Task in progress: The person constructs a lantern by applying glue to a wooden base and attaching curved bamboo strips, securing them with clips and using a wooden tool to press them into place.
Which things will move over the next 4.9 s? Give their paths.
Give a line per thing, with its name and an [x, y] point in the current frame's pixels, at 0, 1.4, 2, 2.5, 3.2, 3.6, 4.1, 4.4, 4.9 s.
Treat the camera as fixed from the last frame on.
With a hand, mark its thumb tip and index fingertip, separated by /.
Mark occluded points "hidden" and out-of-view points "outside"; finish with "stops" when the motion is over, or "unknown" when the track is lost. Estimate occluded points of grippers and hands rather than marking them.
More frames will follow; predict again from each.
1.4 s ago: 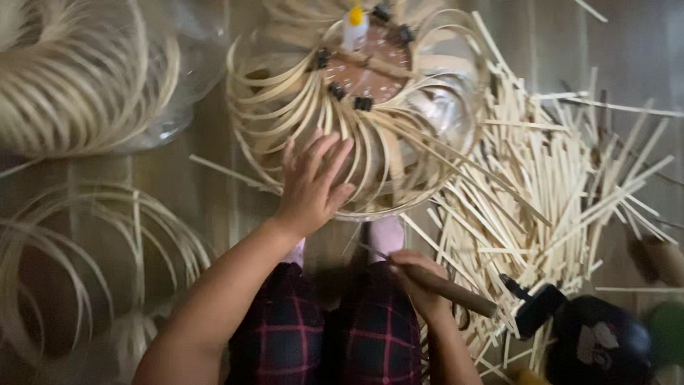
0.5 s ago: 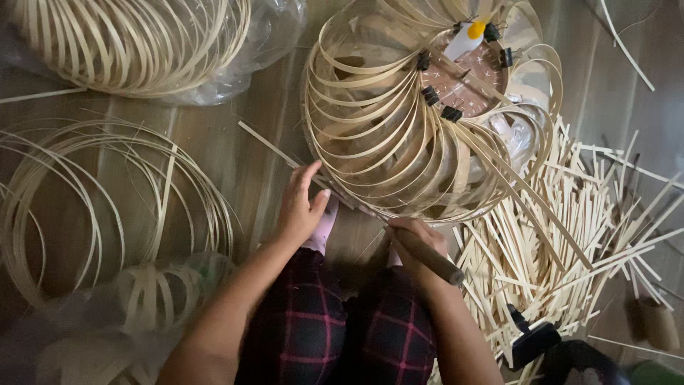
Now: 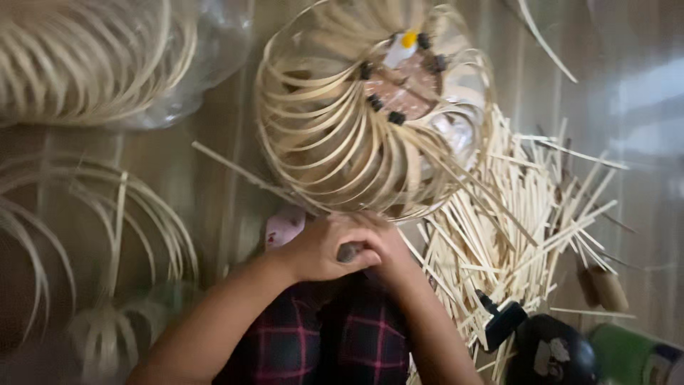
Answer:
knife with a wooden handle: [346, 250] [338, 222] [342, 257] [315, 276] [338, 255] [321, 239] [323, 238] [326, 241] [328, 249]
pair of flat bamboo strips: [476, 184] [476, 184] [476, 184] [476, 184] [432, 182] [436, 180] [434, 175] [438, 176] [433, 181]
left hand: [373, 261]/[381, 238] [368, 216]/[378, 211] [361, 237]/[367, 218] [355, 263]/[362, 255] [371, 248]/[375, 240] [349, 222]/[352, 210] [353, 222]/[354, 207] [356, 226]/[358, 211] [357, 239]/[359, 227]
right hand: [361, 237]/[357, 218] [361, 230]/[358, 219] [352, 236]/[348, 222] [377, 241]/[370, 228] [431, 258]/[432, 256] [378, 237]/[383, 234] [372, 232]/[376, 227] [370, 233]/[374, 228] [390, 236]/[397, 227]

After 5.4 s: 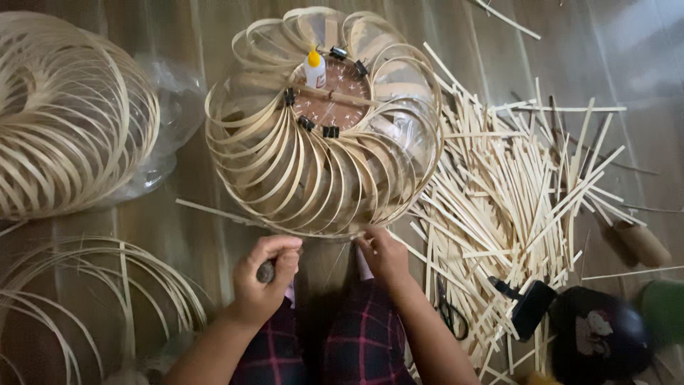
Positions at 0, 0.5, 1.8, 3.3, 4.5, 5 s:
round bamboo lantern frame on a mold: [324, 122] [324, 122] [324, 122] [320, 136] hidden [328, 130]
knife with a wooden handle: [266, 272] [269, 270] [275, 253] hidden hidden [440, 302]
left hand: [296, 252]/[297, 240] [297, 255]/[298, 243] [296, 239]/[296, 228] [329, 249]/[345, 226] unknown
right hand: [357, 237]/[366, 225] [360, 237]/[365, 232] [341, 238]/[345, 233] [419, 281]/[416, 285] [396, 252]/[390, 241] [475, 220]/[488, 214]

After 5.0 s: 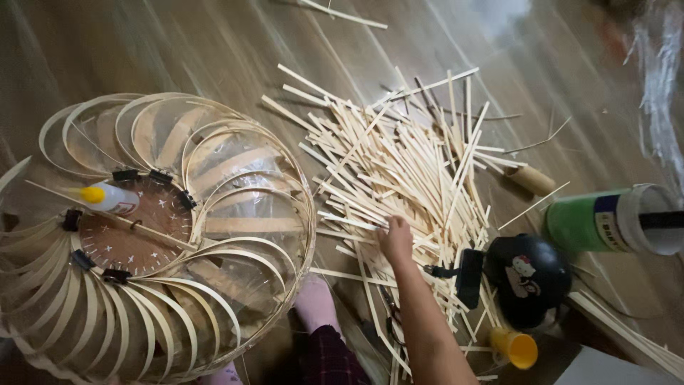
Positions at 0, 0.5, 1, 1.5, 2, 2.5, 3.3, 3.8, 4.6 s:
pair of flat bamboo strips: hidden hidden [397, 213] [391, 228] [360, 250] [332, 339] [285, 313] stops
right hand: [377, 229]/[387, 217] [382, 227]/[385, 221] [381, 214]/[386, 210] [401, 260]/[397, 261] [367, 299]/[365, 301] [398, 291]/[391, 288] [354, 338]/[353, 332] [335, 335]/[332, 310] [315, 315]/[314, 309]

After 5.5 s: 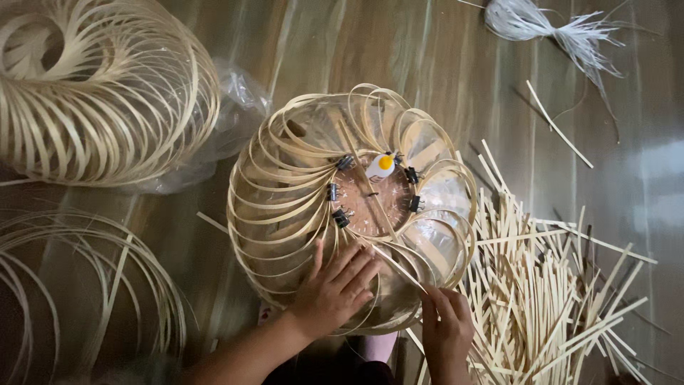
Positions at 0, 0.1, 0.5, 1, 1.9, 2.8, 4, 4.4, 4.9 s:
white glue bottle with a yellow cap: [381, 167] [381, 167] [381, 167] [381, 167] [381, 167] [381, 167] [428, 262] [394, 270] [388, 273]
pair of flat bamboo strips: [419, 286] [417, 282] [412, 281] [411, 276] [425, 273] [420, 269] [440, 301] [459, 313] [454, 307]
right hand: [425, 294]/[430, 286] [423, 291]/[427, 282] [420, 287]/[421, 277] [419, 286]/[418, 277] [423, 279]/[420, 266] [420, 273]/[420, 262] [419, 266]/[430, 240] [381, 279]/[404, 258] [370, 275]/[396, 258]

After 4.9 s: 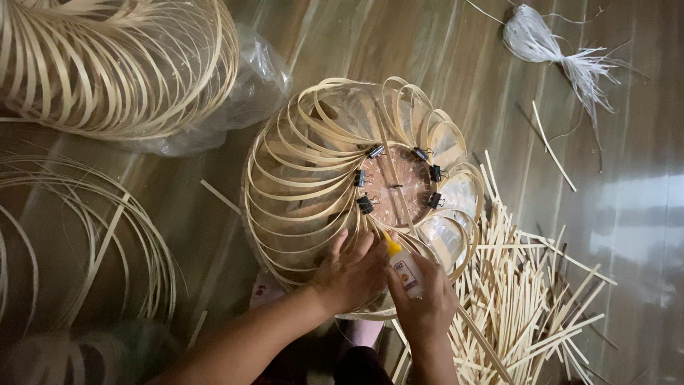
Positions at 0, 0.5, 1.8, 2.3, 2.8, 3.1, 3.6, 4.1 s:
white glue bottle with a yellow cap: [405, 269] [404, 268] [407, 270] [415, 272] [416, 270] [448, 253] [392, 173] [386, 167]
left hand: [384, 282]/[387, 264] [386, 280]/[390, 260] [386, 281]/[389, 259] [389, 280]/[391, 250] stops
right hand: [387, 269]/[415, 255] [388, 268]/[415, 256] [391, 269]/[418, 259] [398, 271]/[427, 259] [403, 270]/[427, 259] [435, 261]/[448, 246] [387, 183]/[403, 161] [427, 205]/[446, 203]

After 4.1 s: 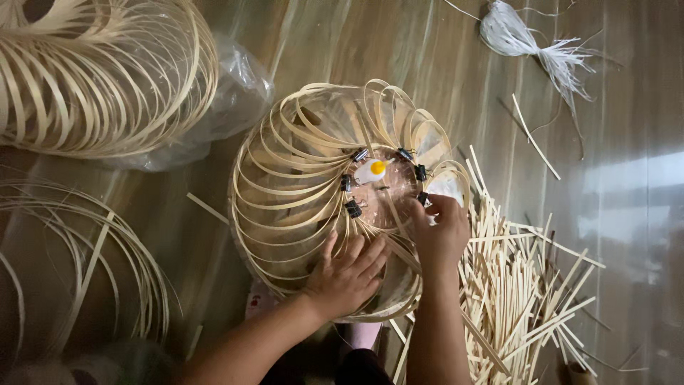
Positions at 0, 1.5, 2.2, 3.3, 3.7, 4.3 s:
round bamboo lantern frame on a mold: [351, 201] [351, 201] [351, 201] [368, 200] [369, 191] [370, 193]
black binder clip: [422, 199] [372, 221] [394, 221] stops
pair of flat bamboo strips: [454, 303] [446, 299] [449, 285] [493, 280] stops
left hand: [380, 281]/[384, 249] [380, 281]/[384, 249] [381, 285]/[384, 249] [352, 260]/[353, 236] [359, 264]/[369, 234] [276, 283]/[272, 256]
right hand: [415, 202]/[433, 199] [384, 232]/[388, 215] [442, 302]/[446, 292] [391, 323]/[385, 311] [410, 298]/[405, 285] [395, 334]/[397, 325]

